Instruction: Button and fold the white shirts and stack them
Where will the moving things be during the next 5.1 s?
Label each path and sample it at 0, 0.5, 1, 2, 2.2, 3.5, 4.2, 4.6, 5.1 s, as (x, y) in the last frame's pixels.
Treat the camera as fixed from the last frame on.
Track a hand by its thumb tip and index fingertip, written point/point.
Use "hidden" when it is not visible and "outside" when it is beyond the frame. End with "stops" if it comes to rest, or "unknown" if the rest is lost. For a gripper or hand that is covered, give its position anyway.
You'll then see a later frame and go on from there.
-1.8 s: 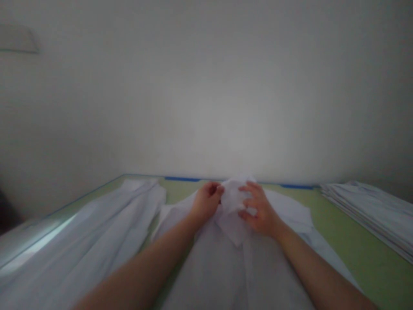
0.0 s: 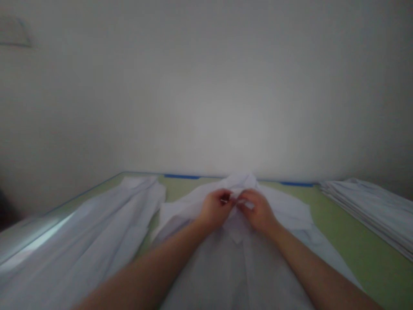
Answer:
left hand: (235, 201)/(234, 198) (238, 206)/(241, 199) (237, 203)/(238, 199) (234, 206)/(238, 205) (234, 206)/(237, 202) (236, 206)/(237, 205) (236, 207)/(241, 207) (238, 208)/(241, 207) (234, 205)/(237, 208)

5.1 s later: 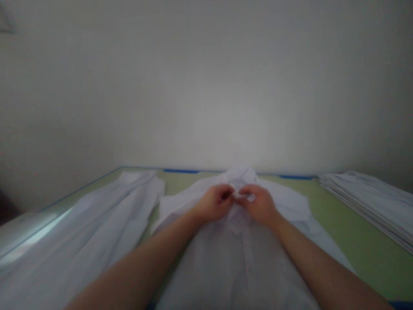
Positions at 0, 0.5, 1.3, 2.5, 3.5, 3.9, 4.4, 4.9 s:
left hand: (233, 198)/(235, 201) (235, 199)/(236, 200) (227, 196)/(232, 195) (222, 182)/(223, 176) (236, 199)/(233, 184) (234, 198)/(236, 197) (237, 202)/(234, 191) (235, 195)/(236, 193)
right hand: (237, 199)/(239, 194) (240, 195)/(241, 193) (238, 198)/(236, 199) (249, 192)/(246, 189) (243, 194)/(243, 184) (239, 196)/(237, 189) (238, 207)/(233, 188) (240, 193)/(236, 190)

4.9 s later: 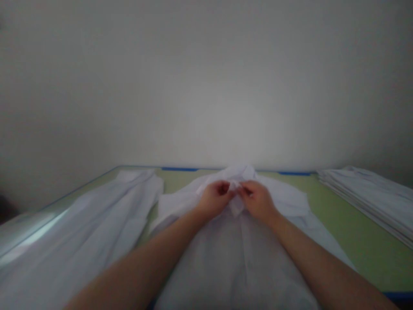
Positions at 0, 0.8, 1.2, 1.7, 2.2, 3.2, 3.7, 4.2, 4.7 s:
left hand: (234, 192)/(235, 191) (234, 191)/(236, 192) (234, 191)/(235, 193) (237, 194)/(237, 199) (237, 196)/(237, 197) (233, 196)/(238, 193) (232, 198)/(234, 198) (227, 196)/(230, 195) (230, 197)/(235, 195)
right hand: (239, 190)/(235, 187) (240, 193)/(236, 191) (242, 193)/(237, 192) (243, 197)/(233, 195) (244, 196)/(239, 195) (241, 195)/(236, 193) (239, 198)/(240, 200) (237, 200)/(232, 201) (239, 194)/(236, 192)

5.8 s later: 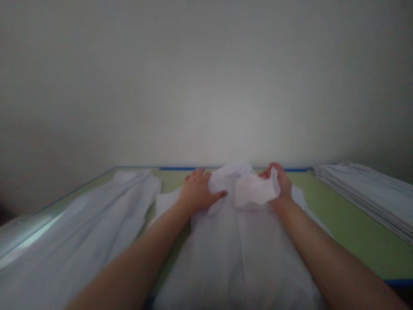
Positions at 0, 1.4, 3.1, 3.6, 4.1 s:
white long-sleeved shirt: (236, 250) (238, 239) hidden hidden hidden
left hand: (225, 193)/(214, 177) (129, 170)/(123, 165) unknown
right hand: (276, 163)/(271, 166) (306, 175)/(311, 174) outside unknown

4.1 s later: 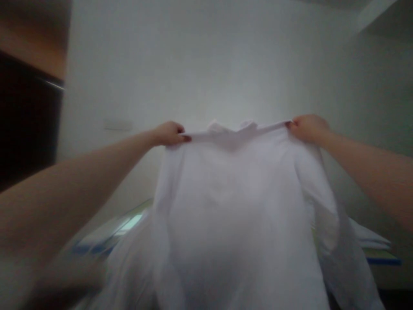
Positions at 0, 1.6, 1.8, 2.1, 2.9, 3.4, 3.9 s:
white long-sleeved shirt: (240, 250) (223, 235) (218, 230) (219, 249) (219, 240) (219, 242) (217, 239)
right hand: (288, 125)/(294, 130) (275, 150)/(279, 160) (260, 169)/(270, 178) (263, 193)/(270, 195) (231, 183)/(231, 185) (232, 184)/(233, 187) (234, 185)/(236, 188)

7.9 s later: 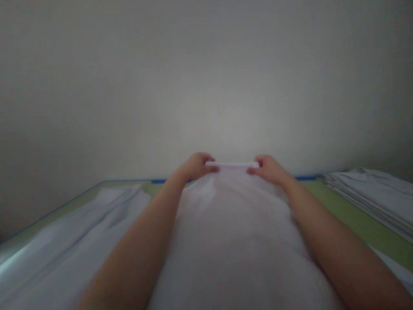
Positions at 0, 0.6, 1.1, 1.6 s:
white long-sleeved shirt: (235, 254) (235, 252) (272, 263) (288, 258)
left hand: (218, 169)/(211, 166) (215, 181)/(209, 177) unknown
right hand: (248, 172)/(256, 169) (248, 177)/(245, 173) (324, 220)/(318, 216) (381, 231)/(393, 237)

